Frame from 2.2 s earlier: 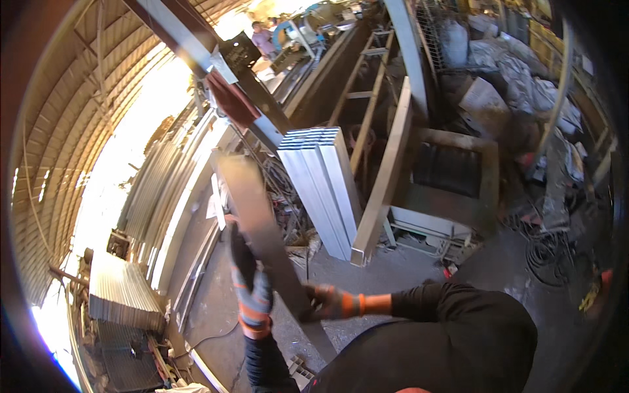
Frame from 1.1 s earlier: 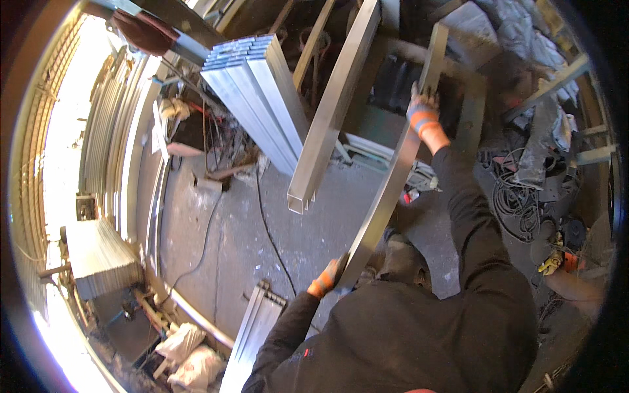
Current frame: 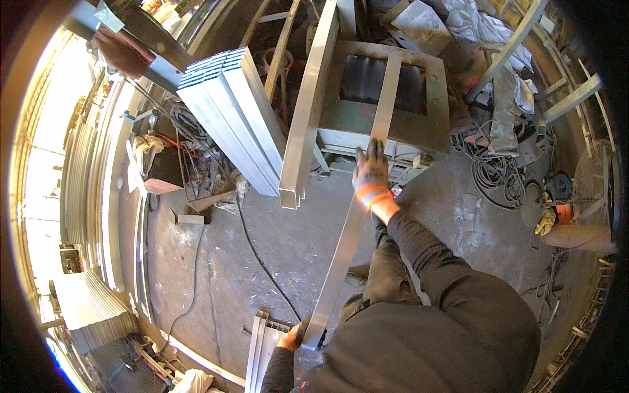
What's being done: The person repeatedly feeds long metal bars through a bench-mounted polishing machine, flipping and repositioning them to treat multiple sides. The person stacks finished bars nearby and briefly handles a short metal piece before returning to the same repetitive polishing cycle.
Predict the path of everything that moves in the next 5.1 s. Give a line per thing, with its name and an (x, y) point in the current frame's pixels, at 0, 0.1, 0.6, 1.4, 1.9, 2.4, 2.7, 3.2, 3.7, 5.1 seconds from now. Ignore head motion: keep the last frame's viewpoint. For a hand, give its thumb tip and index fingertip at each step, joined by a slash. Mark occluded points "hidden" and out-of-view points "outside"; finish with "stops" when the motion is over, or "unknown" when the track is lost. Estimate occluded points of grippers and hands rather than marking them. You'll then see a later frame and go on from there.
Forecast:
long rectangular metal tube: (358, 211) (351, 224) (372, 131) (380, 153) (359, 230) (380, 125) (394, 95) (378, 152) (358, 210) (368, 193)
left hand: (310, 325)/(324, 322) (306, 340)/(318, 336) (348, 251)/(341, 255) (351, 263)/(347, 266) (322, 355)/(312, 348) (372, 243)/(352, 233) (397, 182)/(375, 171) (360, 287)/(337, 269) (329, 348)/(314, 332) (339, 330)/(322, 318)
right hand: (358, 165)/(360, 147) (348, 191)/(350, 171) (376, 91)/(375, 81) (377, 112)/(381, 95) (347, 228)/(348, 205) (379, 87)/(377, 76) (383, 59)/(387, 53) (369, 134)/(367, 123) (347, 223)/(339, 203) (353, 203)/(354, 184)

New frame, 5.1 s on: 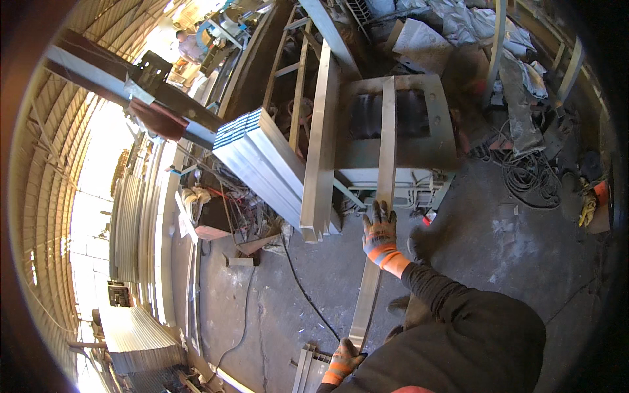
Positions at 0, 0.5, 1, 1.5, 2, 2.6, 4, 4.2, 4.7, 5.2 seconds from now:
long rectangular metal tube: (381, 221) (374, 248) (374, 242) (374, 241) (371, 244) (386, 244) (402, 251) (403, 207) (394, 142) (396, 160)
left hand: (364, 353)/(349, 341) (361, 366)/(338, 351) (341, 360)/(331, 350) (337, 361)/(327, 349) (344, 362)/(350, 356) (348, 356)/(362, 356) (338, 359)/(323, 349) (359, 327)/(349, 323) (387, 220)/(387, 227) (380, 259)/(386, 266)
right hand: (366, 232)/(366, 215) (366, 228)/(364, 207) (370, 198)/(377, 172) (370, 200)/(378, 173) (366, 188)/(386, 160) (381, 192)/(393, 167) (392, 289)/(367, 277) (386, 220)/(369, 203) (383, 100)/(378, 92) (384, 130)/(383, 121)

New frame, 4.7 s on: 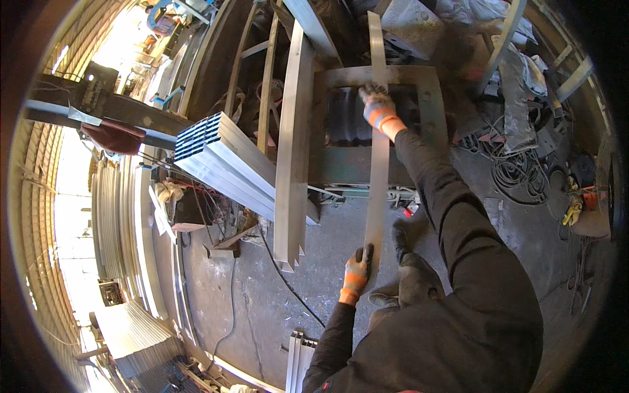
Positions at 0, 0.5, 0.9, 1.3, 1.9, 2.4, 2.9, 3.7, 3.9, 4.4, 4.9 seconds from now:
long rectangular metal tube: (379, 157) (380, 180) (365, 250) (356, 255) (380, 153) (368, 220) (364, 252) (382, 159) (377, 186) (363, 271) (364, 206)
left hand: (368, 250)/(368, 251) (360, 286)/(367, 288) (344, 347)/(345, 347) (326, 367)/(328, 363) (359, 241)/(378, 240) (345, 322)/(345, 318) (338, 357)/(339, 351) (377, 260)/(375, 251) (360, 291)/(358, 293) (338, 363)/(339, 362) (339, 299)/(360, 304)
right hand: (367, 101)/(361, 89) (368, 142)/(366, 129) (352, 227)/(353, 210) (341, 277)/(335, 256) (364, 97)/(365, 88) (357, 202)/(353, 185) (346, 275)/(343, 253) (367, 114)/(361, 100) (362, 154)/(360, 136) (344, 279)/(345, 256) (353, 169)/(342, 150)

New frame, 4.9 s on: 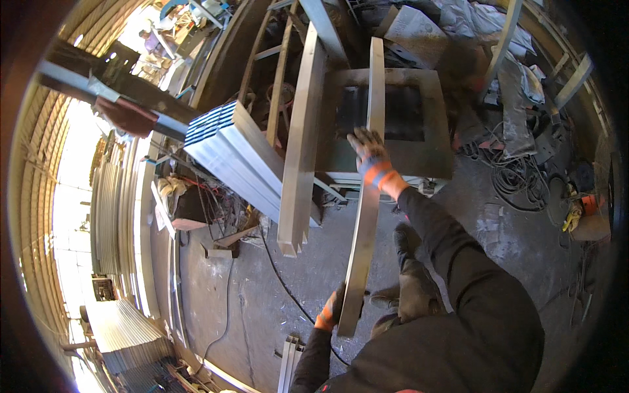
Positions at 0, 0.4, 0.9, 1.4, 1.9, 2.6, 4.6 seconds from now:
long rectangular metal tube: (371, 189) (387, 147) (375, 212) (354, 265) (292, 222) (289, 120) (294, 137)
left hand: (343, 285)/(364, 293) (367, 218)/(390, 230) (343, 322)/(361, 326) (324, 380)/(326, 376) (313, 362)/(301, 350) (289, 213)/(271, 208) (285, 340)/(269, 345)
right hand: (360, 155)/(351, 136) (374, 100)/(368, 89) (360, 207)/(357, 189) (348, 271)/(354, 246) (297, 221)/(294, 197) (394, 227)/(395, 208) (340, 329)/(329, 320)

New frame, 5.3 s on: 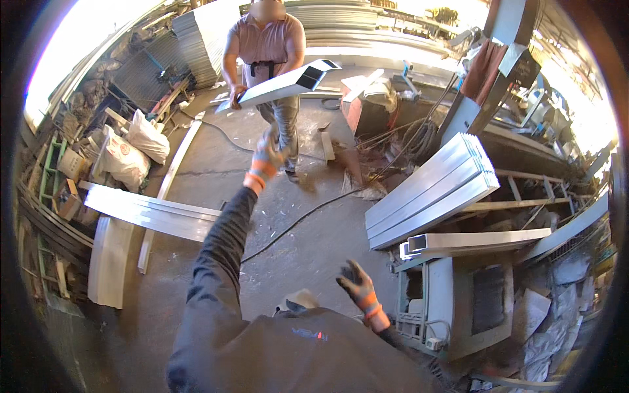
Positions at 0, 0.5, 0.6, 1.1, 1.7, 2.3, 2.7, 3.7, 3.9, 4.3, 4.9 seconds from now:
bundle of rectangular metal tubes: (280, 85) (316, 140) (327, 152) (343, 162) (372, 138) (422, 161) (432, 167) (444, 176) (433, 177) stops
long rectangular metal tube: hidden (304, 170) (310, 173) (311, 194) (365, 159) (420, 174) (434, 178) (440, 183) (403, 170) (420, 128) (449, 282)
left hand: (290, 147)/(277, 126) (299, 121)/(314, 121) (309, 133)/(320, 133) (317, 148)/(331, 146) (360, 134)/(371, 136) (415, 147)/(419, 152) (428, 153)/(428, 157) (435, 166)/(433, 160) (404, 188)/(409, 183) (347, 231)/(350, 202) (283, 262)/(282, 243)
right hand: (338, 279)/(347, 260) (279, 187)/(295, 172) (280, 187)/(294, 172) (288, 217)/(315, 188) (380, 177)/(383, 153) (421, 181)/(422, 175) (432, 186)/(431, 180) (430, 181)/(439, 185) (408, 179)/(417, 172) (414, 156)/(427, 133) (502, 299)/(509, 280)

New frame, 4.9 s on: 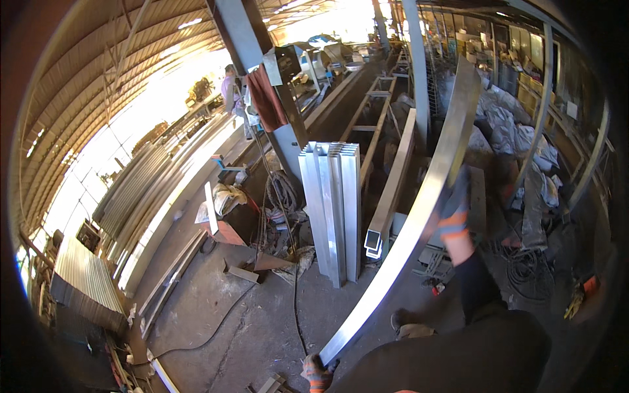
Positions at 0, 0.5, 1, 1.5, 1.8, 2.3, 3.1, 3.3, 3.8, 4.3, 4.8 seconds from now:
long rectangular metal tube: (418, 224) (427, 255) (440, 206) (444, 208) (430, 244) (423, 277) (446, 190) (445, 204) (419, 267) (435, 233) (441, 192)
left hand: (338, 361)/(319, 355) (362, 357)/(342, 350) (419, 274)/(423, 263) (423, 271)/(421, 266) (392, 325)/(388, 333) (364, 382)/(357, 381) (442, 242)/(428, 235) (435, 270)/(421, 260) (367, 382)/(358, 366) (403, 336)/(387, 323) (436, 242)/(423, 228)
right hand: (450, 181)/(438, 171) (426, 241)/(438, 233) (439, 181)/(439, 174) (444, 185)/(443, 178) (428, 226)/(428, 216) (412, 275)/(414, 260) (442, 173)/(443, 168) (441, 191)/(441, 185) (410, 273)/(411, 261) (433, 229)/(433, 214) (437, 170)/(439, 165)

